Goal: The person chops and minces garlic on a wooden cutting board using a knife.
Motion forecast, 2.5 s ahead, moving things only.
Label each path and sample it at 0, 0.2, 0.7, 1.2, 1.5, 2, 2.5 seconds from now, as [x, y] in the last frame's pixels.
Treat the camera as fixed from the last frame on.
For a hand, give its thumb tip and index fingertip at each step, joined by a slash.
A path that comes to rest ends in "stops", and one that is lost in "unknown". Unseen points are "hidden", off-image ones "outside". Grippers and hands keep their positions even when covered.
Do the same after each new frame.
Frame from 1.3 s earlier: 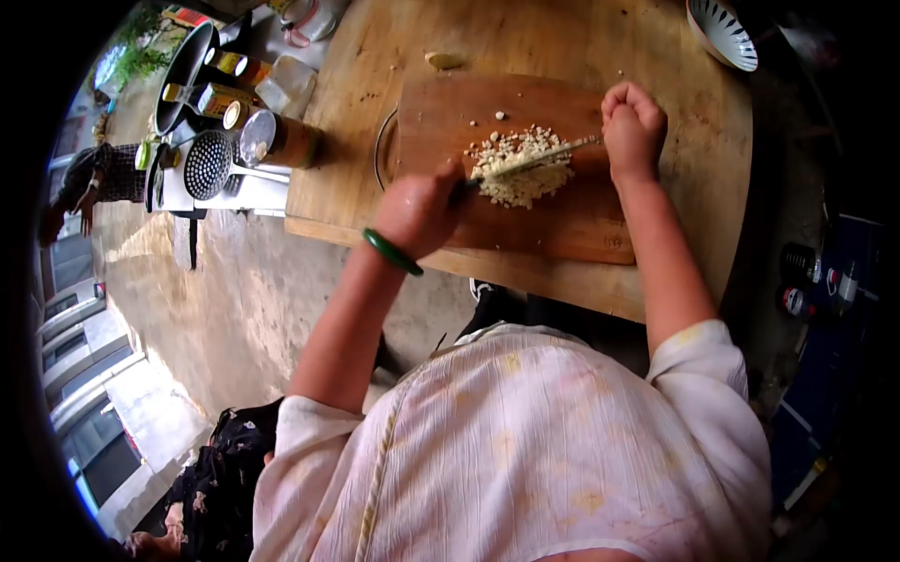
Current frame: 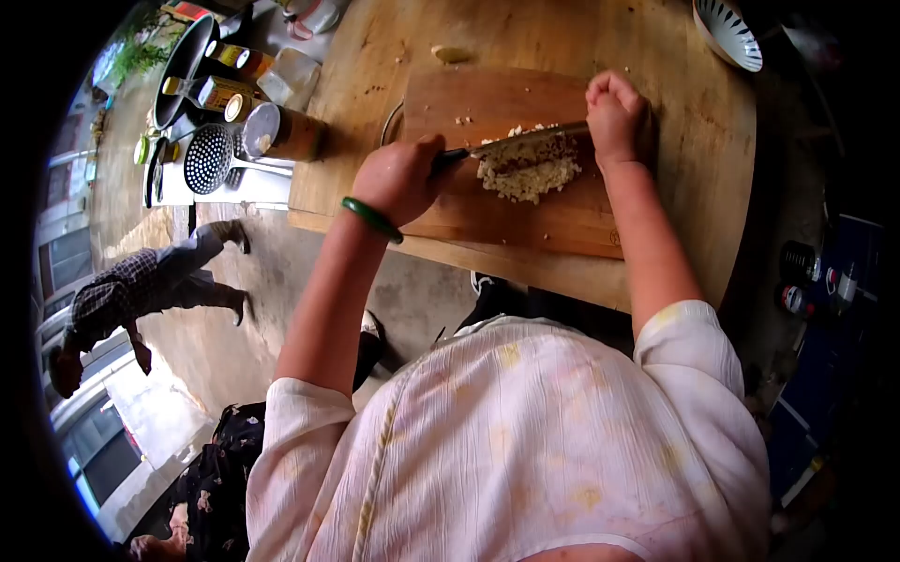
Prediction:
kitchen knife with dark handle: [517, 142] [527, 159] [533, 161] [546, 171] [541, 174] [521, 154] [517, 143]
left hand: [455, 166]/[434, 166] [468, 178]/[447, 178] [470, 181]/[455, 177] [487, 191]/[470, 183] [477, 205]/[457, 203] [451, 184]/[436, 177] [456, 155]/[434, 154]
right hand: [600, 107]/[590, 104] [604, 113]/[597, 110] [615, 121]/[605, 120] [630, 140]/[626, 136] [645, 135]/[639, 135] [597, 111]/[592, 104] [597, 107]/[592, 103]

